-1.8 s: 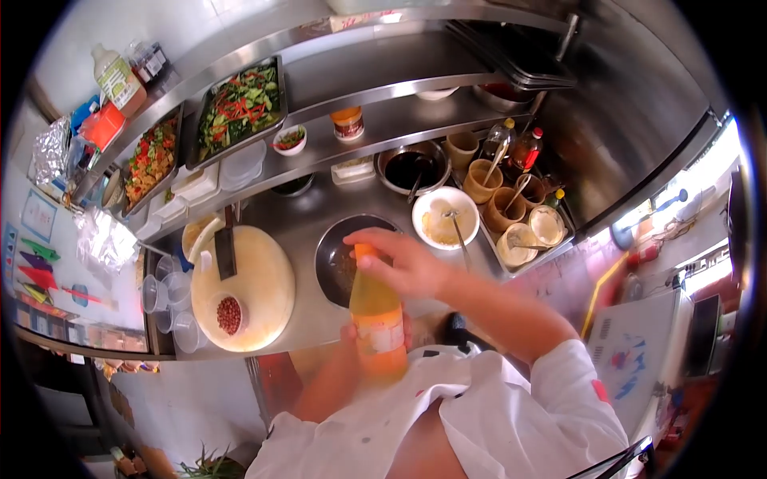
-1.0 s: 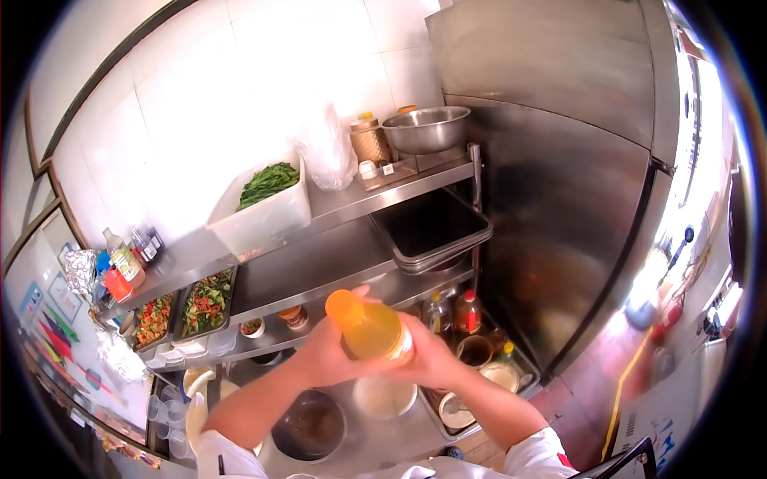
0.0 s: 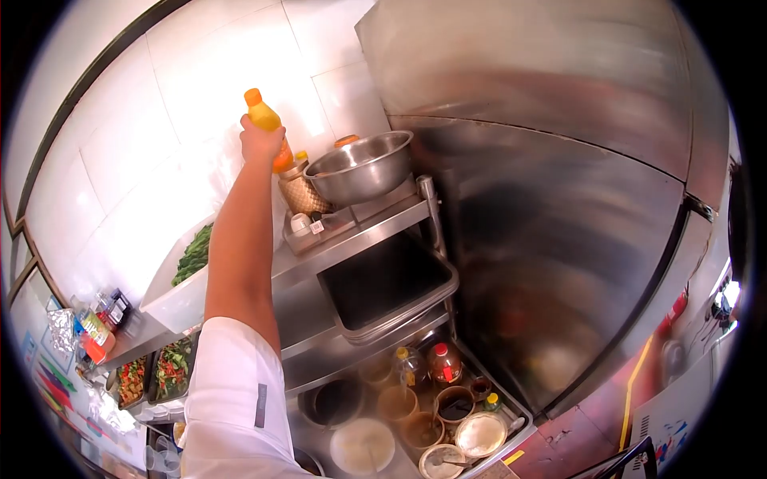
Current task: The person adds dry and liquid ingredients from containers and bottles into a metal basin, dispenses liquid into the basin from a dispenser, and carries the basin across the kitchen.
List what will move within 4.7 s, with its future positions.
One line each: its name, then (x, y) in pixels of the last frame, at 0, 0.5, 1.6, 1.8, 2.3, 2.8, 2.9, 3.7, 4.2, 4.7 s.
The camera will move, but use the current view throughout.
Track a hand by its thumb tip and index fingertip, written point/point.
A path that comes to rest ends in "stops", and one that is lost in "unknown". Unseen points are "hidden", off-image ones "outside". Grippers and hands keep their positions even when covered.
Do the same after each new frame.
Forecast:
metal mixing basin: (306, 467) (306, 467) (306, 467) (306, 467) outside hidden hidden hidden hidden hidden
left hand: (283, 130)/(247, 117) (284, 141)/(255, 134) (225, 402)/(213, 383) outside outside unknown
right hand: (503, 467)/(517, 448) (496, 447)/(505, 433) (453, 453)/(455, 441) outside outside outside outside unknown

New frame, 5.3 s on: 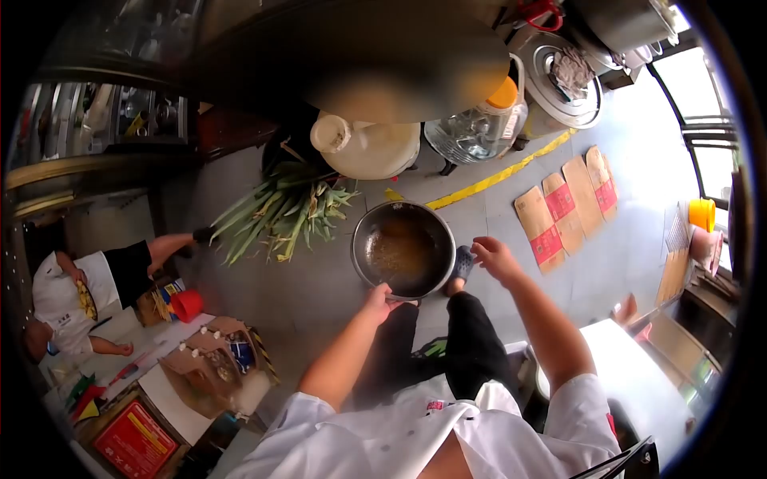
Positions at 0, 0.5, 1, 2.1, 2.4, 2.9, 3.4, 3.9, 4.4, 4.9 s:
metal mixing basin: (403, 250) (392, 217) (396, 210) (396, 209) (397, 209) (395, 212) stops
left hand: (390, 289)/(395, 285) (381, 247)/(382, 245) (381, 237)/(382, 235) (380, 232)/(380, 231) (380, 231)/(379, 229) (373, 232)/(373, 230) (370, 232)/(370, 229) stops
right hand: (476, 247)/(474, 246) (398, 183)/(399, 178) stops

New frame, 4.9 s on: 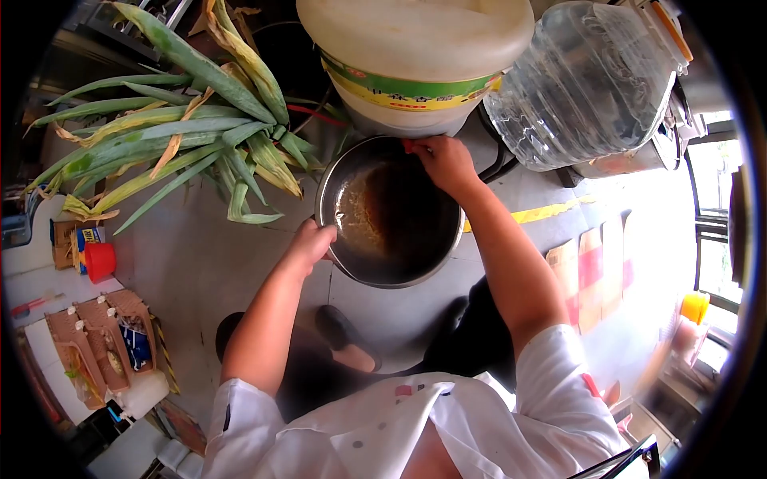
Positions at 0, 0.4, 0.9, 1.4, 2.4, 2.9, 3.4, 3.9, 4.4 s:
metal mixing basin: (389, 212) (390, 213) (393, 213) (394, 213) (399, 211) (397, 236) outside hidden hidden
left hand: (334, 232)/(336, 233) (334, 232)/(335, 232) (336, 236)/(340, 233) (338, 235)/(342, 233) (342, 233)/(346, 230) (356, 280)/(354, 263) unknown
right hand: (417, 149)/(415, 147) (423, 144)/(423, 156) (414, 158)/(413, 153) (414, 156)/(416, 151) (412, 151)/(414, 162) (514, 155)/(498, 165) (607, 433)/(600, 420) unknown

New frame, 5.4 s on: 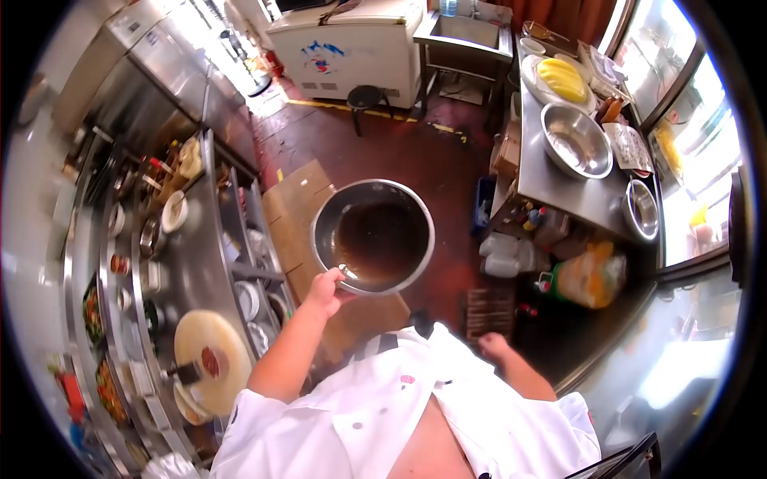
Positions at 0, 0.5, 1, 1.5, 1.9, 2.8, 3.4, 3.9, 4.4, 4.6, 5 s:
metal mixing basin: (373, 237) (402, 63) (437, 12) (452, 10) (456, 11) (462, 19) (464, 17) (454, 13) (461, 16) (454, 14) (452, 16)
left hand: (343, 271)/(354, 268) (381, 79)/(390, 81) (422, 20)/(428, 23) (435, 11)/(439, 15) (439, 11)/(442, 15) (445, 17)/(447, 21) (447, 17)/(450, 21) (440, 14)/(444, 18) (444, 16)/(447, 20) (441, 13)/(443, 18) (438, 13)/(441, 18)
right hand: (481, 343)/(482, 344) (485, 189)/(485, 194) (474, 166)/(474, 170) (491, 50)/(492, 54) (469, 82)/(470, 86) (480, 81)/(479, 84) (477, 72)/(477, 76) (478, 76)/(476, 79) stops

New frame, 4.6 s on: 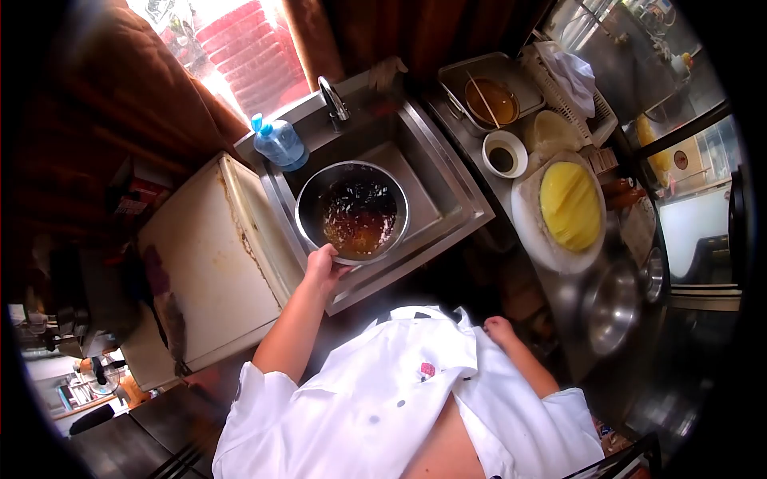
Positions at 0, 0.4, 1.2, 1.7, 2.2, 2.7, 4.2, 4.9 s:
metal mixing basin: (352, 213) (357, 231) (347, 233) (347, 231) (342, 216) (357, 195) (371, 219) (365, 270)
left hand: (338, 251)/(344, 247) (334, 256)/(341, 251) (319, 255)/(322, 253) (320, 250)/(325, 253) (322, 243)/(326, 243) (340, 238)/(348, 235) (350, 258)/(356, 256) (370, 330)/(373, 325)
right hand: (485, 323)/(484, 325) (487, 324)/(485, 325) (484, 322)/(482, 322) (485, 322)/(484, 323) (493, 314)/(490, 315) (490, 317)/(488, 318) (493, 321)/(493, 320) (497, 282)/(498, 284)

